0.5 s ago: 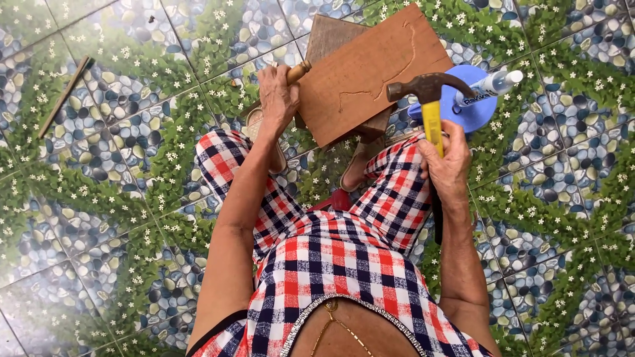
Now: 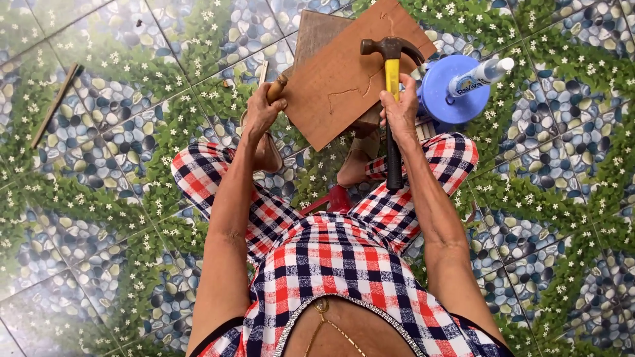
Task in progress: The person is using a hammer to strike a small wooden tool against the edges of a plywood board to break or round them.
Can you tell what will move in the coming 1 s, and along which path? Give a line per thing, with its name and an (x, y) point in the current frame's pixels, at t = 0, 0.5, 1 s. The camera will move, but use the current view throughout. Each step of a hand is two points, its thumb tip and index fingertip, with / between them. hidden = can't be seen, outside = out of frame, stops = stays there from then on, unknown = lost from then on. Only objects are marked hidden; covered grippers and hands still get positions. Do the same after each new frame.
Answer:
claw hammer with yellow and black handle: (392, 87) (371, 81) (374, 79)
small wooden-handled chisel: (274, 91) (262, 87) (370, 185)
brown plywood board: (354, 72) (337, 74) (340, 76)
left hand: (285, 102)/(276, 91) (268, 95)/(262, 84) (382, 188)/(387, 183)
right hand: (383, 91)/(396, 75) (363, 95)/(382, 66) (371, 98)/(386, 69)

